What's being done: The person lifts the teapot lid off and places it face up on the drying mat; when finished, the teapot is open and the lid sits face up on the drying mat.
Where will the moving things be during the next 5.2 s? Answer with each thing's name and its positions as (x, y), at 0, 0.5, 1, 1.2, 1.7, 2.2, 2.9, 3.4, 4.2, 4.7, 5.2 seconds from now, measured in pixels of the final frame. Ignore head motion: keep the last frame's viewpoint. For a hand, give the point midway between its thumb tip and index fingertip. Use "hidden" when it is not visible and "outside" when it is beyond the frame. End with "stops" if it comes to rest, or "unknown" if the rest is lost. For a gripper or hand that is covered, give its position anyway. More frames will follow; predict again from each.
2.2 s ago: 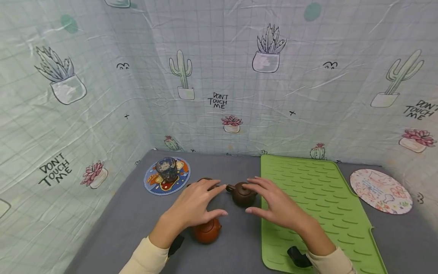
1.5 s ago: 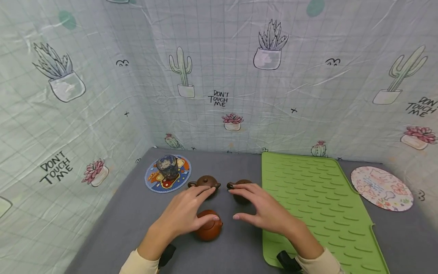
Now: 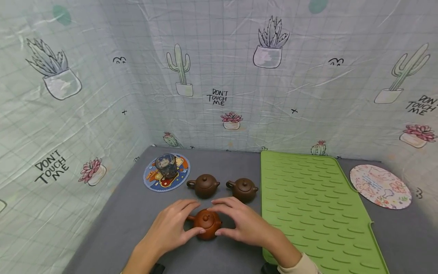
red-orange clay teapot lid: (207, 219) (207, 219) (207, 219) (207, 219) (206, 219) (205, 218) (206, 218) (205, 218) (207, 217) (212, 215) (219, 208)
left hand: (201, 218) (198, 224) (197, 225) (197, 226) (198, 227) (198, 227) (198, 228) (198, 227) (199, 228) stops
right hand: (210, 223) (204, 228) (203, 232) (204, 231) (205, 230) (204, 230) (204, 230) (205, 230) (206, 226) (212, 221) (219, 214)

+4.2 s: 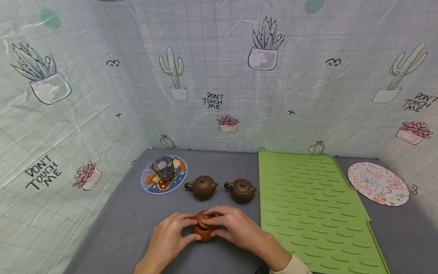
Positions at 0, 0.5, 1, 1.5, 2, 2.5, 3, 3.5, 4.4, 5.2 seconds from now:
red-orange clay teapot lid: (205, 219) (210, 217) (217, 210) (223, 212) (225, 206) (233, 202) (243, 201) (252, 203) (268, 212) (275, 226)
right hand: (205, 229) (210, 224) (217, 216) (220, 210) (224, 213) (230, 210) (243, 210) (251, 212) (268, 221) (273, 234)

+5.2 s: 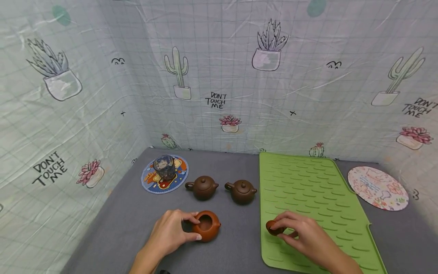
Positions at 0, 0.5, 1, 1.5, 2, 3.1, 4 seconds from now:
red-orange clay teapot lid: (275, 228) (276, 233) stops

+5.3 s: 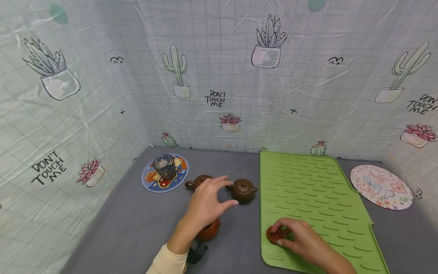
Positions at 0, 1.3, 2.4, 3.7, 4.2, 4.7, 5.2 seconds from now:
right hand: (272, 241) (271, 241) (272, 240) (271, 238) (272, 233) (270, 215) (258, 201)

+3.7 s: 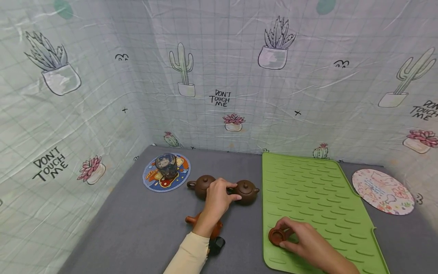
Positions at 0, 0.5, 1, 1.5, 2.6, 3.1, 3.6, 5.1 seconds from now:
right hand: (274, 240) (275, 236) (274, 218) (261, 203) (246, 195) stops

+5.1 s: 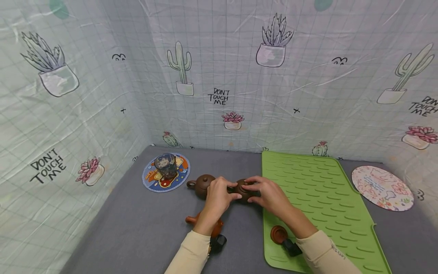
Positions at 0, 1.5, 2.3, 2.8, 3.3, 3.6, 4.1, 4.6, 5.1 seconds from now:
dark brown clay teapot lid: (245, 185) (255, 180) (262, 178) (269, 177) (274, 180) (277, 182) (279, 185) (279, 189) (279, 192)
right hand: (244, 194) (252, 181) (259, 183) (266, 183) (273, 187) (276, 188) (278, 192) (279, 195) (279, 198)

